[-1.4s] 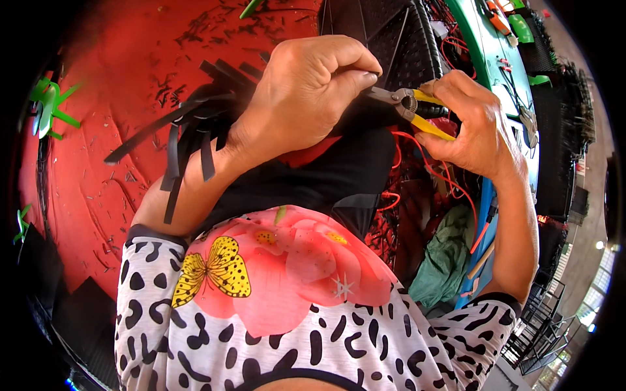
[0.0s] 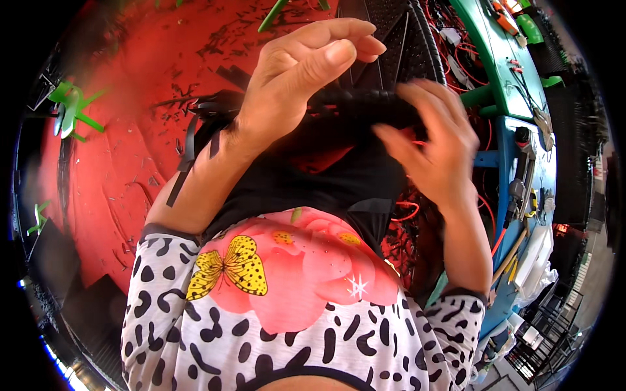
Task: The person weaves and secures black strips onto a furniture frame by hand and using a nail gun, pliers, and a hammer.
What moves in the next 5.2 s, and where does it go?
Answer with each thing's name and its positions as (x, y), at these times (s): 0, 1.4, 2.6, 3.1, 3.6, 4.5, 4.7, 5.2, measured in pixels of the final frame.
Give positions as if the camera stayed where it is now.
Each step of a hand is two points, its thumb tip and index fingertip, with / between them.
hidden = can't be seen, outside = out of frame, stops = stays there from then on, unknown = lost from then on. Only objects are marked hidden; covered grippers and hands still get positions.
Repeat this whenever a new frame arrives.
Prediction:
black woven furniture frame: (381, 78) (366, 64) (387, 105) (391, 105) (390, 106) (381, 107) (380, 92) (376, 72)
left hand: (346, 42)/(371, 27) (357, 110)/(344, 96) (341, 96)/(369, 81) (341, 98)/(367, 86) (348, 99)/(366, 88) (339, 97)/(365, 85) (344, 94)/(368, 72) (345, 91)/(368, 46)
right hand: (399, 125)/(410, 96) (365, 16)/(378, 43) (373, 87)/(359, 85) (361, 85)/(348, 83) (362, 100)/(352, 97) (375, 83)/(368, 81) (377, 100)/(377, 83) (376, 98)/(384, 95)

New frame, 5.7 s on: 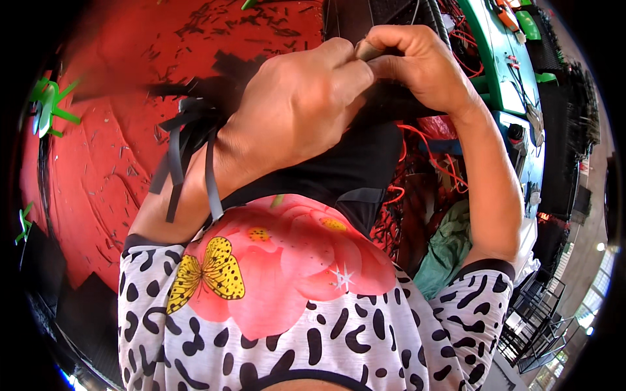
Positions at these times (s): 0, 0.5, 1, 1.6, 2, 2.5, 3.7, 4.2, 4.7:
gray pneumatic nail gun: (517, 142) (517, 142) (511, 149) (529, 175) (487, 186) (482, 175) (505, 145) (514, 152) (514, 152)
wooden-handled hammer: (501, 242) (501, 242) (501, 242) (501, 242) (501, 242) (501, 242) (501, 242) (509, 231) (523, 204)
black woven furniture frame: (386, 93) (401, 99) (432, 87) (402, 77) (386, 73) (377, 56) (409, 81) (411, 83) (404, 63)
left hand: (345, 93)/(361, 74) (340, 89)/(363, 75) (336, 86)/(367, 45) (341, 86)/(385, 37) (343, 81)/(385, 33) (342, 87)/(383, 34) (316, 67)/(331, 40) (315, 63)/(334, 36) (341, 22)/(359, 1)
right hand: (365, 64)/(365, 61) (420, 74)/(425, 64) (502, 150)/(517, 160) (514, 193)/(516, 189) (449, 274)/(456, 256) (448, 267)/(452, 256) (500, 158)/(514, 154) (501, 224)/(506, 227) (515, 204)/(527, 195)

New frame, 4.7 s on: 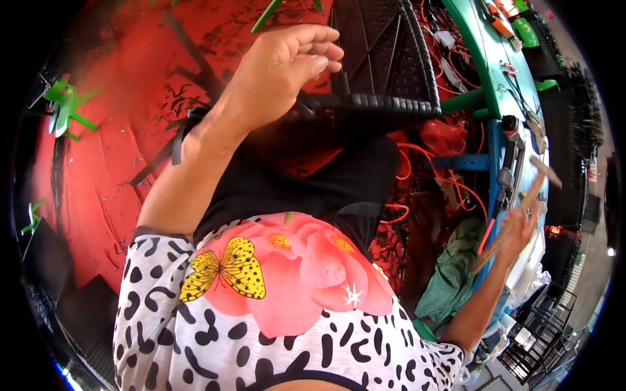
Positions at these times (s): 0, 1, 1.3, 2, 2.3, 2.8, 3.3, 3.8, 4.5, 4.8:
yellow-handled pliers: (506, 270) (506, 270) (506, 270) (496, 263) (525, 248) (405, 122) (391, 118) (514, 241) (475, 251) (475, 251)
wooden-handled hammer: (520, 210) (519, 204) (536, 253) (479, 238) stops
black woven furniture frame: (377, 83) (398, 109) (400, 109) (394, 107) (403, 112) (368, 76) (367, 76) (385, 106) (385, 106) (372, 83)
left hand: (319, 54)/(336, 33) (334, 87)/(349, 60) (307, 92)/(327, 62) (305, 94)/(323, 61) (318, 99)/(341, 69) (321, 104)/(364, 80) (324, 104)/(366, 77) (342, 85)/(353, 47) (352, 85)/(347, 22) (342, 115)/(332, 109)
right hand: (516, 213)/(528, 203) (491, 198)/(506, 183) (504, 224)/(515, 225) (497, 258)/(507, 264) (528, 238)/(529, 236) (419, 140)/(426, 108) (416, 132)/(411, 101) (518, 223)/(531, 228) (348, 123)/(356, 112) (392, 122)/(385, 129)

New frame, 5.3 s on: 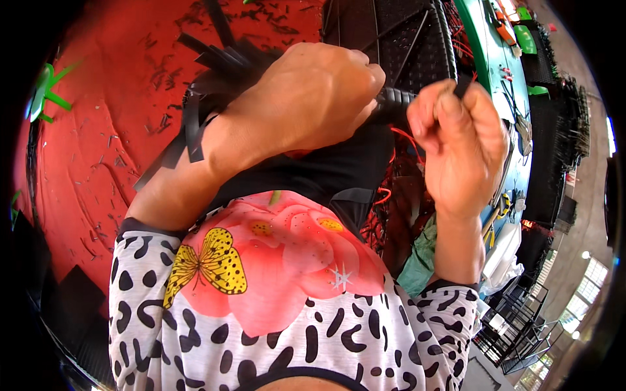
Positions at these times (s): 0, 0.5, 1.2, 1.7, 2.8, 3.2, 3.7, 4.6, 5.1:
gray pneumatic nail gun: (499, 154) (499, 154) (499, 154) (499, 154) (499, 154) (499, 154) (499, 154) (497, 151) (516, 176)
black woven furniture frame: (396, 64) (395, 91) (390, 102) (395, 99) (382, 80) (384, 95) (425, 49) (413, 72) (405, 80)
left hand: (358, 99)/(350, 84) (352, 95)/(360, 81) (337, 79)/(364, 72) (340, 86)/(370, 77) (350, 77)/(368, 44) (337, 91)/(359, 73) (324, 88)/(343, 75) (351, 88)/(388, 55) (356, 77)/(385, 46)
right hand: (446, 85)/(443, 117) (348, 36)/(366, 51) (374, 77)/(356, 72) (368, 69)/(353, 67) (388, 66)/(387, 58) (362, 67)/(350, 63) (344, 54)/(343, 44) (492, 156)/(496, 158) (503, 195)/(504, 192)

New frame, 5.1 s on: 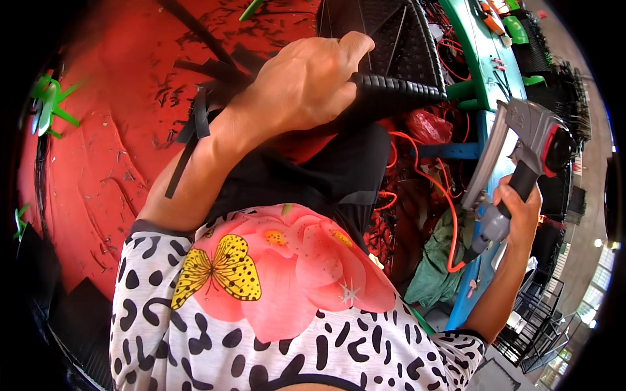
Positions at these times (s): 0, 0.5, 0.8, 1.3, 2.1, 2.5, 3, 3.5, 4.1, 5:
yellow-handled pliers: (496, 227) (496, 227) (496, 227) (496, 227) (496, 227) (496, 227) (495, 231) (513, 147) (337, 42) (394, 63)
gray pneumatic nail gun: (516, 161) (456, 135) (457, 135) (456, 138) (508, 168) (507, 147) (507, 158) stops
black woven furniture frame: (386, 73) (364, 49) (359, 42) (370, 64) (380, 75) (373, 75) (374, 75) (386, 62) (375, 20) (380, 40)
left hand: (342, 76)/(364, 44) (339, 83)/(360, 33) (344, 79)/(357, 40) (325, 64)/(358, 17) (320, 84)/(336, 39) (298, 86)/(312, 46) (300, 73)/(318, 31) (324, 90)/(353, 35) (345, 74)/(381, 21) (315, 62)/(360, 9)
right hand: (503, 180)/(505, 178) (443, 241)/(442, 220) (450, 238)/(449, 217) (459, 235)/(459, 231) (494, 174)/(499, 164) (491, 144)/(508, 146) (488, 237)/(491, 234) (498, 161)/(500, 148) (352, 96)/(393, 38) (436, 127)/(423, 78)

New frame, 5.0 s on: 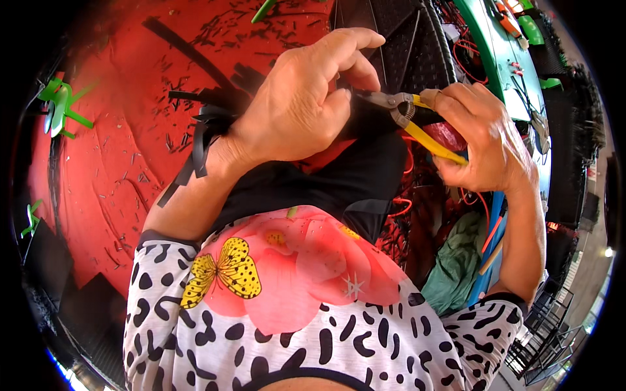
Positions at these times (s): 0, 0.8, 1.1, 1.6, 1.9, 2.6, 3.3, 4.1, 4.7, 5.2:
yellow-handled pliers: (406, 109) (520, 241) (510, 257) stops
black woven furniture frame: (396, 64) (399, 80) (399, 80) (399, 80) (390, 62) (382, 60) (399, 108) (389, 101) (382, 107) (390, 76)
left hand: (334, 88)/(377, 35) (351, 68)/(358, 16) (354, 58)/outside (353, 69)/outside (356, 99)/(343, 88) (348, 106)/(339, 92) (342, 107)/(366, 91) (340, 88)/(363, 78) (331, 95)/(361, 82) (350, 93)/(376, 53)
right hand: (448, 147)/(436, 100) (517, 224)/(526, 221) (495, 159)/(502, 146) (376, 118)/(389, 112) (418, 101)/(400, 120) (411, 48)/(414, 92) (327, 69)/(351, 73) (363, 62)/(343, 59) (341, 72)/(329, 68) (373, 105)/(384, 93)

